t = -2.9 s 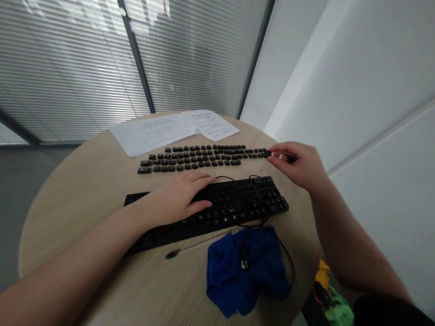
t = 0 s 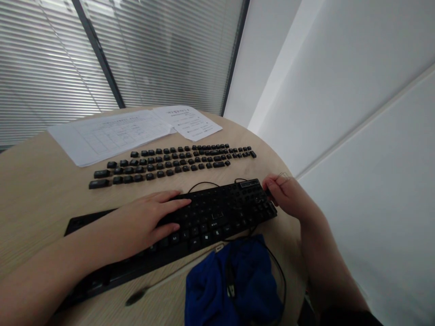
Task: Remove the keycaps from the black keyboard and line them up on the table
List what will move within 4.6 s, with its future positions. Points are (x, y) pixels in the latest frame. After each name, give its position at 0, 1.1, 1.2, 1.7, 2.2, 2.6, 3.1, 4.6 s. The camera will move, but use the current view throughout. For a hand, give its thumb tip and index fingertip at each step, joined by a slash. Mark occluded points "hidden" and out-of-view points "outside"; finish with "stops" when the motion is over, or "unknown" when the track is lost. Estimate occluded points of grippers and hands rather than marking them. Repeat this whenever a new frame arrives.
wire keycap puller with black handle: (274, 187) (271, 187) (268, 185) (263, 183) (276, 192) (281, 193) (283, 190) (282, 194)
right hand: (264, 182)/(264, 193) (259, 184)/(262, 194) (257, 182)/(261, 193) (252, 181)/(259, 191) (262, 189)/(265, 195) (266, 187)/(267, 195) (273, 182)/(272, 193) (272, 186)/(271, 195)

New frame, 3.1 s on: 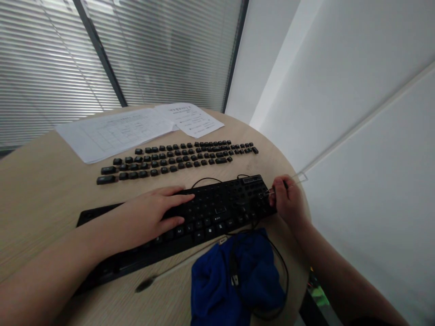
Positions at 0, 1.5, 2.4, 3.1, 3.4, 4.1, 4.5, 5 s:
wire keycap puller with black handle: (285, 185) (284, 189) (267, 217) (214, 217) (214, 217) (215, 228) hidden hidden
black keycap: hidden hidden (235, 206) (180, 208) (180, 211) (172, 194) (183, 199) (201, 218)
left hand: (184, 216)/(194, 197) (184, 216)/(194, 197) (189, 218)/(202, 191) (191, 219)/(196, 212) (191, 221)/(193, 214) (179, 199)/(181, 196) (192, 203)/(203, 194) (210, 223)/(215, 224)
right hand: (275, 177)/(274, 188) (274, 181)/(273, 190) (269, 219)/(259, 220) (228, 228)/(212, 227) (229, 228)/(213, 226) (244, 255)/(211, 244) (239, 213)/(221, 214) (209, 218)/(198, 210)

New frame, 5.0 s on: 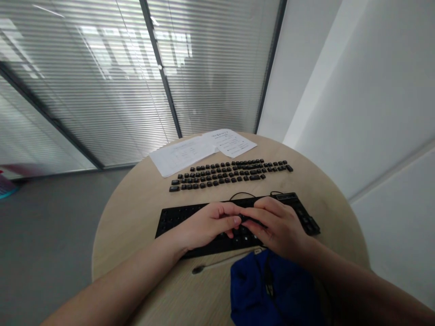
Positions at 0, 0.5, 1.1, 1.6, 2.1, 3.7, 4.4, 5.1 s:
wire keycap puller with black handle: hidden hidden hidden hidden (327, 198) (318, 203) (325, 199) (333, 196)
black keycap: (242, 216) (275, 168) (268, 173) stops
left hand: (248, 223)/(252, 227) (221, 205)/(226, 206) (223, 213)/(230, 214) (221, 207)/(226, 208) (217, 219)/(216, 222) (217, 223)/(225, 214) (217, 223)/(232, 215) (217, 225)/(232, 216)
right hand: (247, 220)/(239, 212) (278, 172)/(277, 170) (270, 176)/(266, 173) (284, 159)/(279, 164) (325, 179)/(321, 199) (301, 200)/(300, 206) (311, 190)/(307, 204) (320, 187)/(314, 202)

